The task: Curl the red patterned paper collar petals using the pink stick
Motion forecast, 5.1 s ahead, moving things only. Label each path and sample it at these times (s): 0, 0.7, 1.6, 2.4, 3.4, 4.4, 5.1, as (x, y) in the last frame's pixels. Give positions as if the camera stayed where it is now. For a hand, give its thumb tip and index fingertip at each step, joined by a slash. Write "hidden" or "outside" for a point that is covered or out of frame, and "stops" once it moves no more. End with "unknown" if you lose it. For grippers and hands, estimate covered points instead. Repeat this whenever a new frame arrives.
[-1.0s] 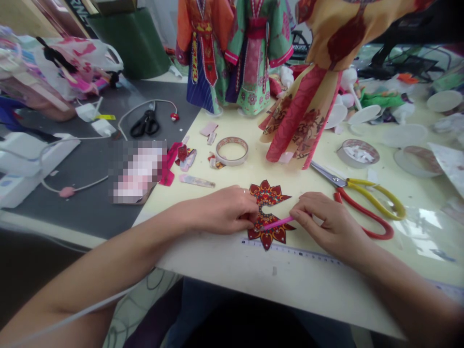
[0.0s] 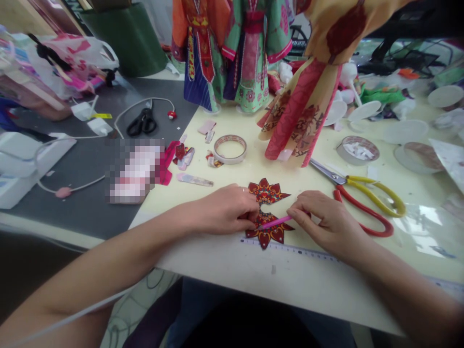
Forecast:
pink stick: (276, 221) (283, 224) (281, 224) (265, 214) (232, 212) (267, 212) (271, 220)
left hand: (257, 227)/(249, 225) (259, 225)/(249, 225) (262, 229)/(249, 223) (232, 149)/(226, 156) (239, 162)/(234, 168) (242, 187)/(238, 190) (229, 218)/(228, 223)
right hand: (290, 212)/(294, 223) (298, 212)/(303, 224) (296, 214)/(297, 223) (286, 220)/(273, 211) (248, 216)/(240, 215) (287, 219)/(280, 213) (287, 222)/(282, 219)

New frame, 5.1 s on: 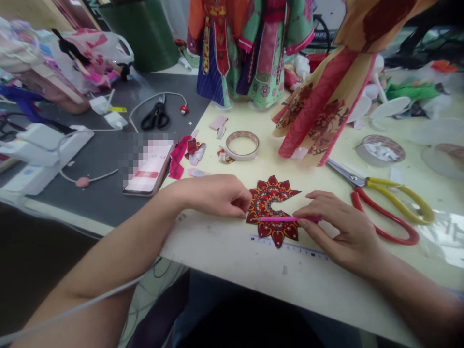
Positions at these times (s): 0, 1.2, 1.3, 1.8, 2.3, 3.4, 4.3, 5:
pink stick: (284, 219) (278, 218) (278, 219) (276, 223) (276, 223) (284, 233) (284, 245) (290, 230)
left hand: (241, 215)/(240, 220) (241, 215)/(239, 219) (241, 215)/(239, 219) (242, 216)/(239, 219) (246, 217)/(240, 219) (246, 219)/(241, 220) (252, 220)/(242, 217) (253, 220)/(241, 217)
right hand: (301, 222)/(296, 220) (302, 224)/(293, 221) (301, 225)/(293, 222) (301, 231)/(293, 228) (301, 230)/(292, 227) (310, 236)/(299, 234) (306, 246)/(296, 246) (311, 234)/(303, 228)

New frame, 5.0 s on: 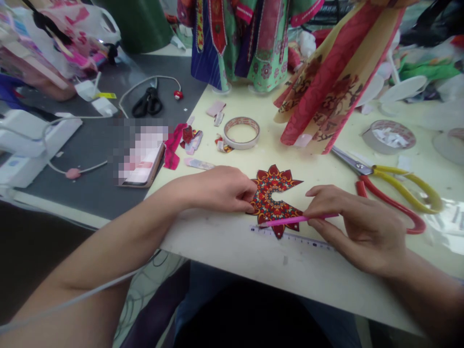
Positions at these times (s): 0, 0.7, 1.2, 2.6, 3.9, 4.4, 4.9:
pink stick: (291, 220) (294, 204) (289, 203) stops
left hand: (253, 210)/(240, 208) (245, 204)/(236, 208) (244, 204)/(238, 209) (248, 204)/(243, 209) (256, 209)/(243, 204) stops
right hand: (314, 224)/(307, 218) (312, 208)/(309, 203) (305, 209)/(301, 201) (303, 210)/(297, 202) (306, 212)/(300, 206) stops

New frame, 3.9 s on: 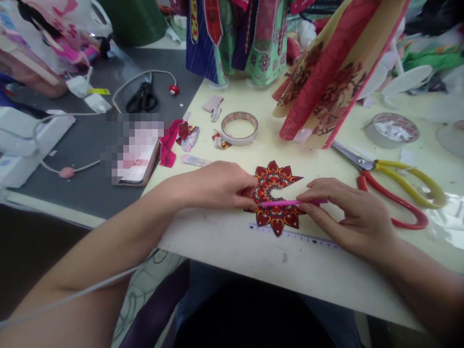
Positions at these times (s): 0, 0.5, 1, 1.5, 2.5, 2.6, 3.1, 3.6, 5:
left hand: (255, 206)/(241, 201) (256, 206)/(243, 201) (254, 206)/(242, 200) (252, 205)/(243, 201) (248, 199)/(249, 206) (248, 202)/(251, 208) (252, 203)/(246, 205) (246, 204)/(249, 207) (251, 204)/(249, 204)
right hand: (305, 209)/(300, 203) (306, 210)/(299, 202) (305, 207)/(301, 201) (309, 203)/(305, 198) (307, 202)/(303, 198) (306, 201)/(301, 197) (303, 203)/(301, 203) (303, 202)/(301, 203) (305, 198)/(314, 211)

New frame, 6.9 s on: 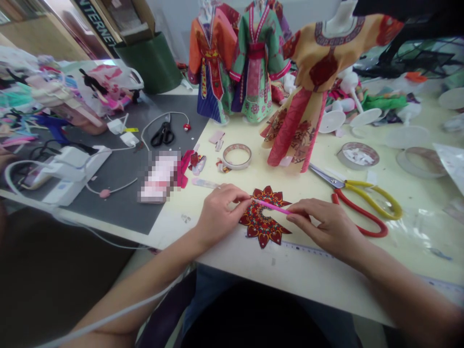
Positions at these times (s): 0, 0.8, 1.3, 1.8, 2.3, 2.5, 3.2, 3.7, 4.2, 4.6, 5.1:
pink stick: (276, 208) (277, 206) (276, 207) (277, 208) (277, 207) (277, 214) (279, 217) stops
left hand: (250, 199)/(250, 201) (255, 199)/(253, 199) (256, 200)/(254, 200) (257, 202)/(256, 203) (248, 207)/(249, 210) (245, 211)/(247, 213) (246, 214)/(248, 217) (246, 215)/(247, 217) (247, 215)/(247, 219) (248, 215)/(245, 219) (245, 214)/(243, 220)
right hand: (290, 217)/(286, 214) (291, 216)/(290, 214) (293, 213)/(288, 219) (291, 215)/(293, 229) (291, 213)/(289, 223) (289, 220)/(292, 227) stops

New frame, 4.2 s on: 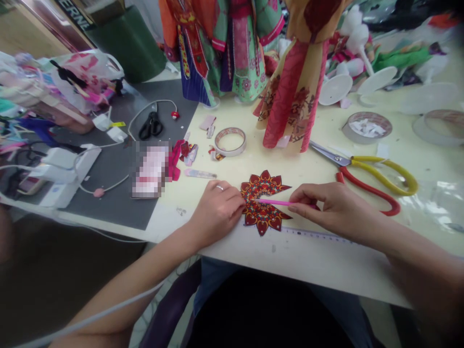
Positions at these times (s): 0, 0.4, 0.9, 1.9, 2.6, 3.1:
pink stick: (278, 202) (278, 202) (279, 202) (279, 199) (278, 193) (283, 183)
left hand: (243, 204)/(244, 207) (243, 203)/(242, 207) (241, 203)/(240, 209) (234, 224)/(245, 212) (240, 230)/(249, 220) (254, 232)/(259, 220)
right hand: (289, 207)/(293, 211) (290, 207)/(294, 211) (291, 207)/(295, 211) (291, 203)/(294, 207) (292, 199)/(294, 202) (296, 190)/(297, 194)

